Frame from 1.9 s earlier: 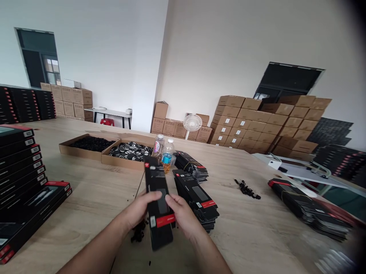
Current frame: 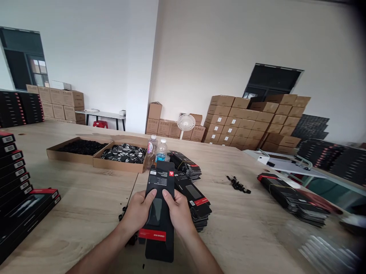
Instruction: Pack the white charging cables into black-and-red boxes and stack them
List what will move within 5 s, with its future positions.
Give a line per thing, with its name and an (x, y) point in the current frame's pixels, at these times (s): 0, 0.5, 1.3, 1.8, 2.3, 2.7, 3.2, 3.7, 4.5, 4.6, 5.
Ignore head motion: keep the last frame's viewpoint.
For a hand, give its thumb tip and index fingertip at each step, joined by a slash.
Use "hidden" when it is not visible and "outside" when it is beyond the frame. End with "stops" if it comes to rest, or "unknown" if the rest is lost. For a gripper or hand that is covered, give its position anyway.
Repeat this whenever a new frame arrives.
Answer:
black-and-red cable box: (159, 212) (147, 219) (149, 232) (146, 237) (150, 241) (151, 240) (151, 233) (170, 228) (173, 265) (174, 265) (179, 252)
left hand: (158, 188)/(159, 200) (149, 183)/(147, 185) (155, 189)/(156, 188) (159, 197)/(160, 200) (159, 203)/(160, 188) (161, 201)/(162, 193) (154, 192)/(155, 188) (158, 192)/(153, 192) (155, 258)/(182, 243) (153, 259)/(182, 243) (153, 252)/(179, 231)
right hand: (163, 188)/(159, 189) (156, 196)/(155, 190) (163, 192)/(161, 193) (165, 194)/(165, 193) (166, 196)/(166, 198) (168, 195)/(167, 199) (168, 193)/(160, 188) (174, 185)/(170, 181) unknown

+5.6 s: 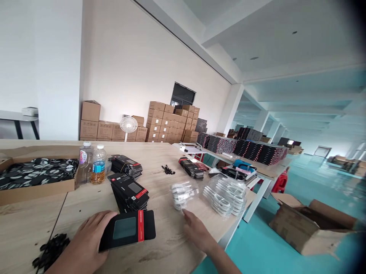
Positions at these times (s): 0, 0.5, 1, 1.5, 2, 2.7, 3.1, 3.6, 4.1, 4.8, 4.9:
black-and-red cable box: (121, 230) (120, 227) (119, 224) (112, 217) (101, 225) (121, 211) (110, 233) (105, 240) (108, 247) (115, 249) (115, 246)
white cable in clear tray: (184, 188) (182, 187) (186, 185) (158, 233) (157, 223) (120, 212) (117, 228) (112, 237) (113, 239) (116, 241) (116, 238)
left hand: (98, 247)/(119, 216) (98, 244)/(117, 213) (97, 238)/(115, 210) (89, 234)/(105, 206) (72, 240)/(99, 210) (116, 226)/(111, 204) (110, 220)/(115, 200) (104, 223)/(108, 216) (107, 220)/(109, 219) (104, 226)/(111, 220) (104, 227)/(112, 218)
right hand: (187, 227)/(181, 211) (194, 188)/(183, 181) (197, 186)/(193, 183) (182, 251)/(173, 242) (174, 242)/(167, 214) (135, 212)/(154, 182) (132, 215)/(134, 199) (133, 218)/(130, 208) (124, 218)/(120, 216) (129, 218)/(123, 218) (129, 225)/(122, 217)

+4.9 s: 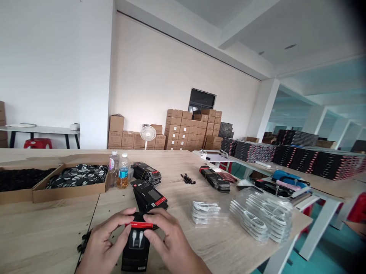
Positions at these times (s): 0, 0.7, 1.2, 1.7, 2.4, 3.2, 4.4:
black-and-red cable box: (137, 244) (18, 235) outside outside stops
black-and-red cable box: (150, 194) (150, 194) (150, 194) (149, 200) (81, 185) (96, 182) (113, 184)
white cable in clear tray: (137, 239) (28, 223) hidden hidden hidden hidden hidden
small black plastic hook: hidden hidden hidden hidden hidden (112, 224) (117, 214)
left hand: (127, 227)/(134, 221) (23, 254)/(27, 214) outside (125, 211)/(126, 218) (98, 202)/(97, 198) (106, 205)/(106, 201) (110, 212)/(114, 210)
right hand: (148, 229)/(142, 221) (153, 223)/(154, 209) (158, 222)/(158, 209) (148, 202)/(149, 199) (115, 218)/(106, 218) (118, 222)/(111, 224) (119, 217)/(116, 219)

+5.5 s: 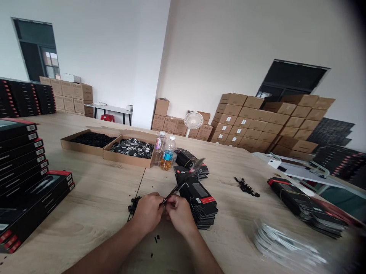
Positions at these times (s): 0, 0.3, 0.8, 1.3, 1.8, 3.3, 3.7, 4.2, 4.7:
black-and-red cable box: (184, 181) (164, 169) (170, 178) (164, 184) (158, 221) (166, 214) (157, 224) (159, 231) (160, 235)
left hand: (160, 204)/(166, 209) (163, 199)/(166, 200) (171, 206)/(172, 198) (164, 191)/(166, 189) (164, 192)/(174, 207) (170, 197)/(168, 201) (163, 191)/(155, 178) (167, 193)/(168, 191) (170, 200)/(173, 200)
right hand: (167, 202)/(164, 206) (165, 195)/(169, 198) (170, 195)/(174, 183) (165, 205)/(165, 197) (183, 190)/(181, 184) (175, 198)/(169, 192) (171, 197)/(172, 184) (178, 190)/(171, 196) (180, 193)/(178, 200)

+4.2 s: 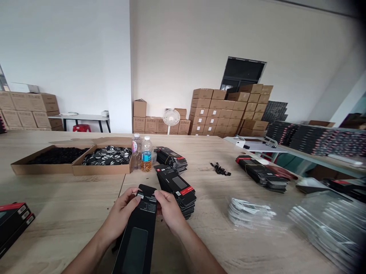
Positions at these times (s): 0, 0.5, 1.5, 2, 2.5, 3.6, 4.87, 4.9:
black-and-red cable box: (137, 236) (138, 240) (142, 241) (137, 237) (172, 240) (170, 211) (165, 231) (165, 232)
white cable in clear tray: (252, 207) (252, 207) (252, 207) (252, 207) (252, 207) (218, 195) (168, 226) (168, 227)
left hand: (142, 194)/(145, 192) (145, 200)/(150, 200) (146, 200)/(149, 195) (141, 195)/(144, 193) (154, 208)/(150, 210) (150, 226)/(157, 200) (155, 220)/(157, 195) (155, 221)/(158, 196)
right hand: (154, 189)/(150, 196) (155, 191)/(156, 198) (155, 194)/(154, 198) (154, 203)/(146, 191) (191, 208)/(184, 194) (239, 214)/(220, 184) (182, 218)/(173, 214) (182, 219)/(173, 213)

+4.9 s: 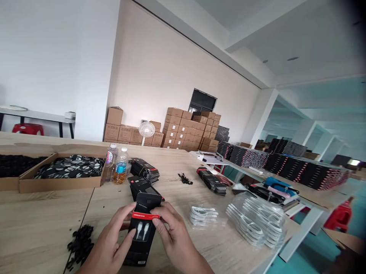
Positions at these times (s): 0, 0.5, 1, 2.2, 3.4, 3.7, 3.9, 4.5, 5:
black-and-red cable box: (141, 232) (142, 245) (151, 261) (94, 228) outside stops
black-and-red cable box: (142, 185) (142, 185) (142, 185) (142, 185) (96, 179) (101, 176) (103, 175) (107, 180) (110, 175)
white cable in clear tray: (142, 230) (144, 242) (154, 258) hidden hidden hidden hidden hidden hidden
small black plastic hook: hidden hidden hidden hidden hidden hidden (95, 242) (118, 224) (117, 226)
left hand: (131, 227)/(134, 204) (129, 227)/(140, 217) (138, 233)/(137, 218) (89, 245)/(93, 198) (107, 192)/(110, 190) (104, 198)/(106, 195) (106, 200)/(107, 196) (103, 204)/(106, 199) (112, 198)/(113, 200)
right hand: (156, 219)/(148, 216) (160, 227)/(154, 219) (153, 235)/(151, 227) (142, 209)/(140, 197) (116, 208)/(108, 206) (105, 239)/(95, 237) (102, 243)/(90, 242) (120, 227)/(114, 227) (122, 225)/(115, 227)

